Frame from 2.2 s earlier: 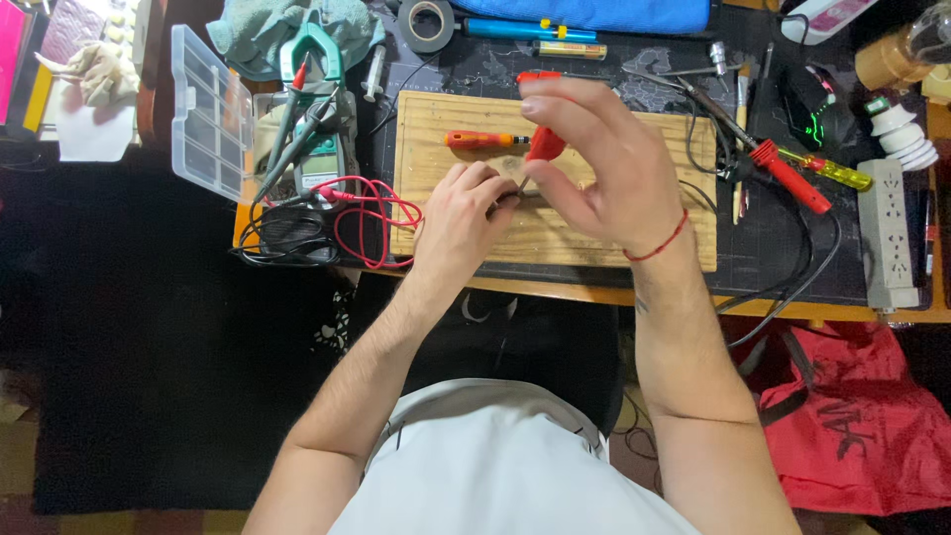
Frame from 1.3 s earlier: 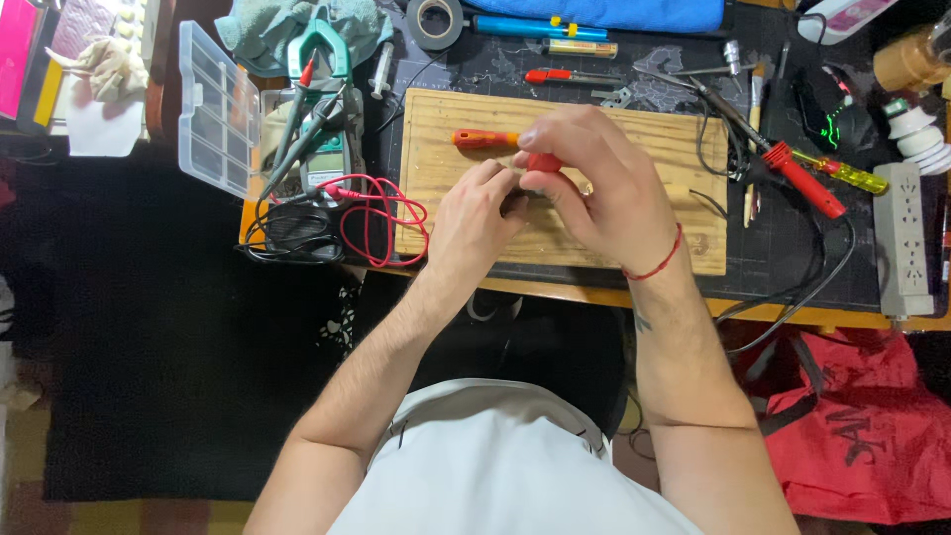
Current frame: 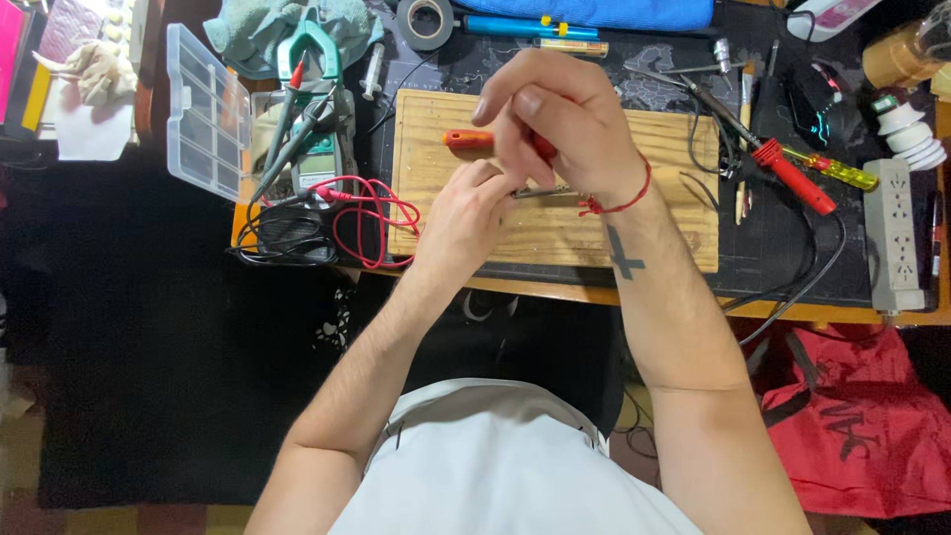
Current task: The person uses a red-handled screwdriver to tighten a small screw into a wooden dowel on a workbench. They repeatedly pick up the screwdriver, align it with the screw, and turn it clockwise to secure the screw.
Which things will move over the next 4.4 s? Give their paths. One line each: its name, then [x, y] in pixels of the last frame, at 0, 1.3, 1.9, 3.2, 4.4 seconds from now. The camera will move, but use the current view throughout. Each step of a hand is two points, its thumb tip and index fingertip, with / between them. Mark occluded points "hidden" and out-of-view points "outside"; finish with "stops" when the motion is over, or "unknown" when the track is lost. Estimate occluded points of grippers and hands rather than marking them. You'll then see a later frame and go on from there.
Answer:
wooden-handled soldering iron: [569, 192] [615, 198] [566, 195] stops
left hand: [506, 199]/[520, 186] [520, 192]/[514, 191] [532, 199]/[511, 199] [527, 197]/[521, 190] [513, 197]/[512, 185]
right hand: [512, 99]/[481, 117] [552, 79]/[539, 154] [516, 74]/[518, 143] [505, 146]/[505, 107] [524, 136]/[527, 81]

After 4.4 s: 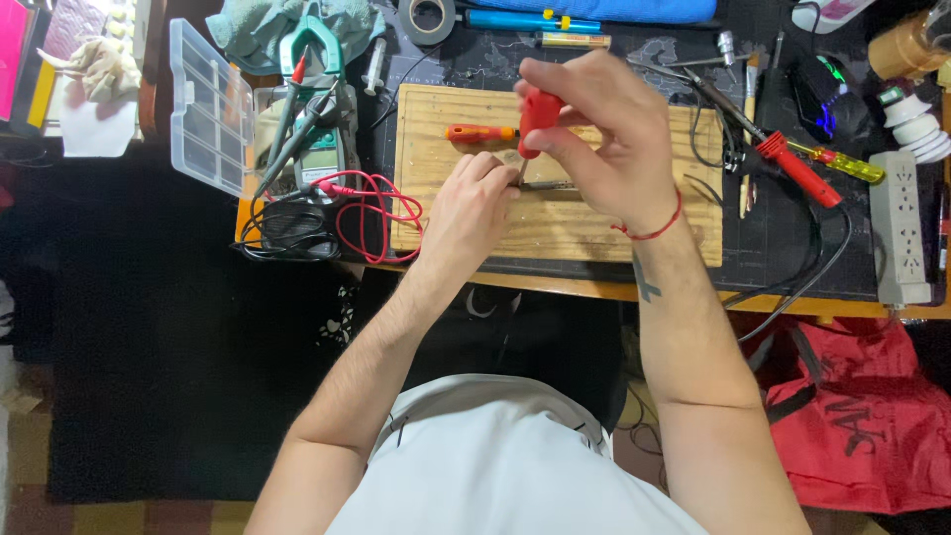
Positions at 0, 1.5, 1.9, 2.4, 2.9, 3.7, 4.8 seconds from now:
red-handled screwdriver: [533, 131] [566, 117] [565, 112] [625, 119] [635, 124] [642, 135] [628, 155]
right hand: [525, 127]/[528, 71] [540, 128]/[579, 51] [543, 116]/[592, 32] [639, 108]/[702, 47] [669, 115]/[727, 77] [680, 129]/[735, 95] [659, 145]/[721, 101]

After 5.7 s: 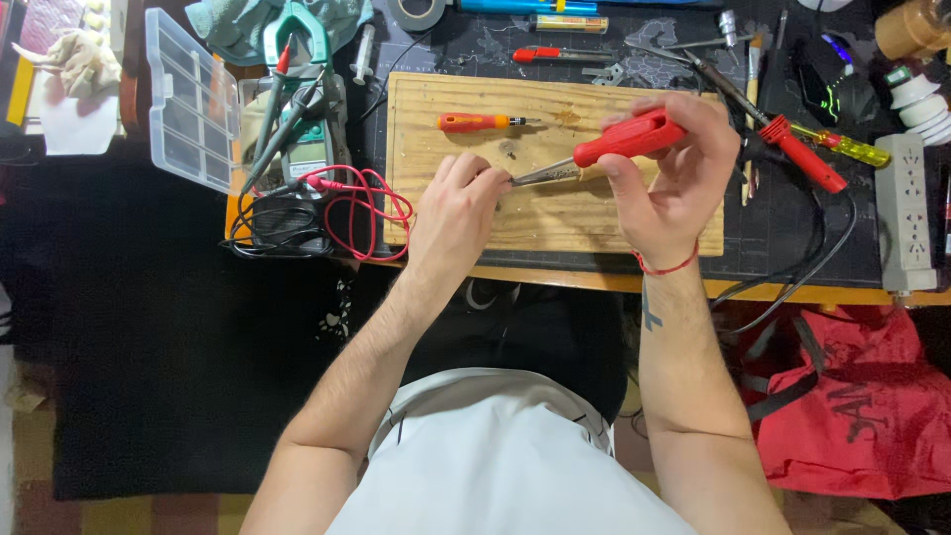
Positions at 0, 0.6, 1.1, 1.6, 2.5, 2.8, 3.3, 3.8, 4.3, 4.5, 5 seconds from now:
red-handled screwdriver: [597, 150] [586, 151] [577, 153] [559, 154] [594, 133] [596, 141] [597, 147] [624, 150] stops
right hand: [608, 153]/[671, 104] [595, 158]/[651, 104] [600, 163]/[629, 97] [562, 164]/[572, 119] [591, 139]/[640, 65] [594, 147]/[644, 78] [592, 153]/[639, 92] [639, 144]/[708, 104] [663, 143]/[714, 102] stops

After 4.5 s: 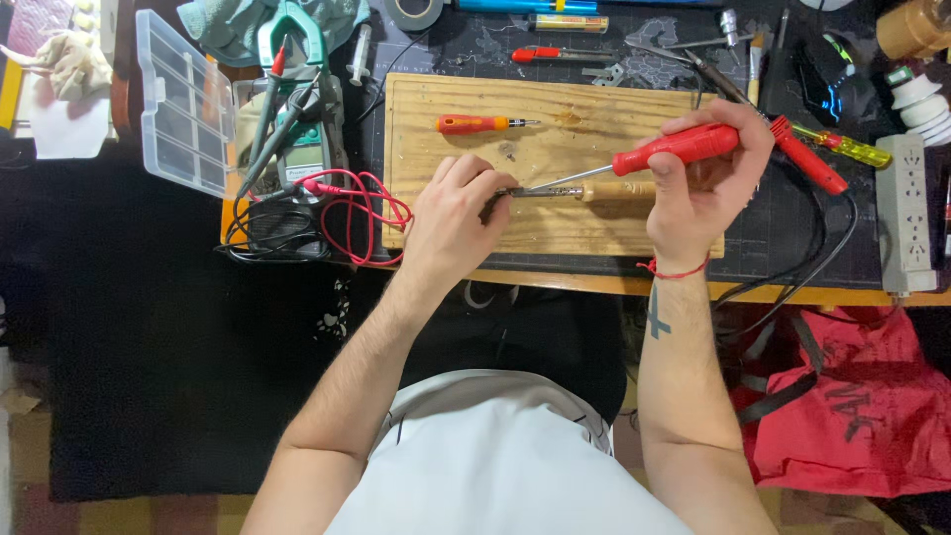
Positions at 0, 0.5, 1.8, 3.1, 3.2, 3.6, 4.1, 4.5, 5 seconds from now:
red-handled screwdriver: [629, 160] [627, 162] [540, 154] [539, 156] [535, 158] [539, 152] [545, 149] [545, 145] [547, 139]
wooden-handled soldering iron: [584, 190] [584, 190] [573, 185] [550, 188] [554, 190] [555, 191] [575, 193] [571, 191] [562, 191]
right hand: [660, 153]/[714, 112] [662, 152]/[712, 114] [505, 173]/[521, 112] [512, 175]/[515, 128] [529, 159]/[515, 119] [523, 161]/[534, 99] [576, 129]/[528, 96] [567, 134]/[526, 99] [517, 158]/[530, 92]

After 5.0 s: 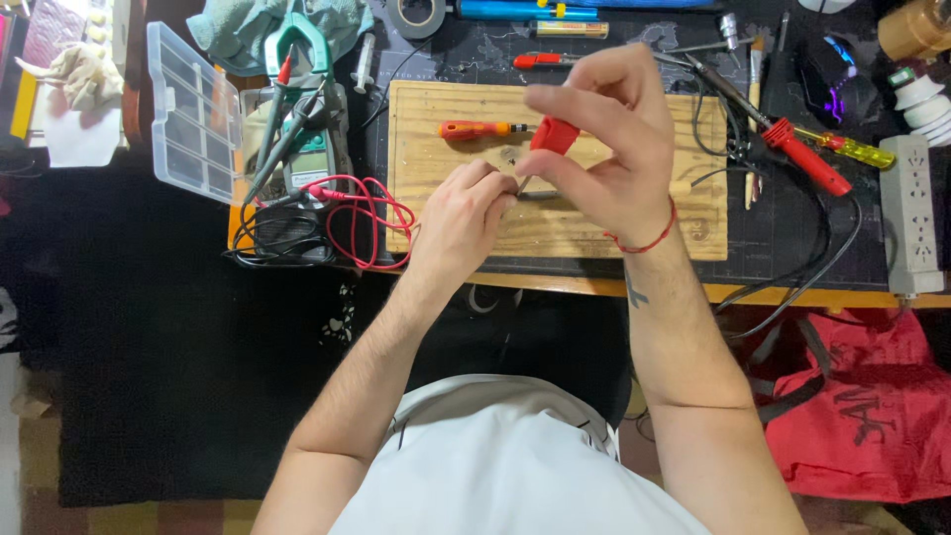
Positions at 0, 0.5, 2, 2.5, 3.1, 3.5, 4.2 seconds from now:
red-handled screwdriver: [548, 143] [550, 143] [561, 143] [571, 137] [622, 121] [632, 148] [581, 164]
wooden-handled soldering iron: [565, 195] [575, 195] [567, 195] [584, 194] [585, 193] stops
right hand: [518, 162]/[531, 97] [569, 139]/[560, 70] [536, 161]/[566, 77] [554, 135]/[602, 67] [652, 108]/[689, 62] [671, 139]/[710, 105] [614, 163]/[615, 138]

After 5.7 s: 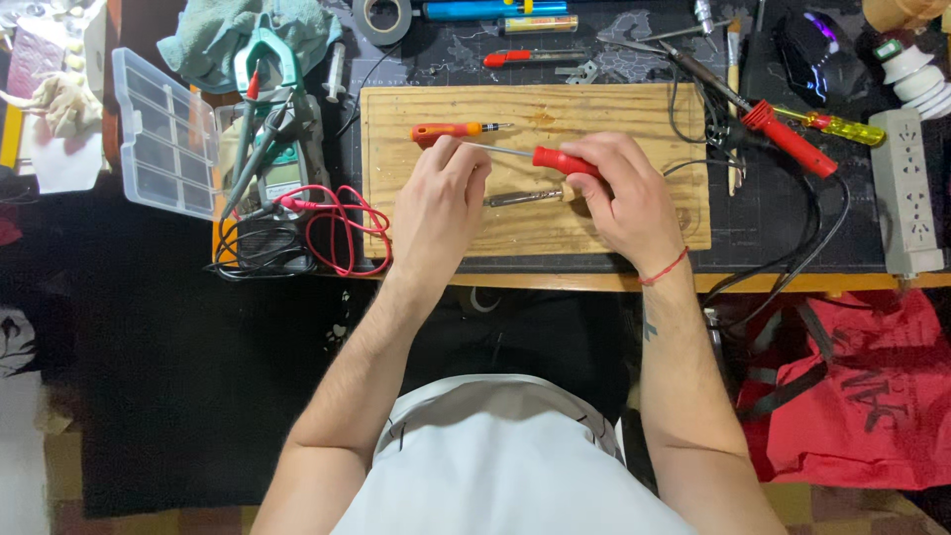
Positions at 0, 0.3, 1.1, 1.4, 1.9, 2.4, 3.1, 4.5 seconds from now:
wooden-handled soldering iron: [566, 192] [574, 221] [574, 221] [574, 221] [574, 217] [554, 183] [552, 186] [547, 189]
left hand: [484, 164]/[481, 168] [477, 169]/[475, 165] [495, 165]/[498, 167] [516, 228]/[520, 231] [519, 261]/[517, 264] [484, 197]/[490, 199] [480, 197]/[486, 189] [476, 208]/[479, 196]
right hand: [569, 174]/[563, 144] [570, 172]/[565, 142] [571, 169]/[567, 138] [572, 167]/[568, 138] [573, 167]/[570, 137] [586, 160]/[585, 132] [583, 162]/[580, 138] [542, 180]/[541, 176]

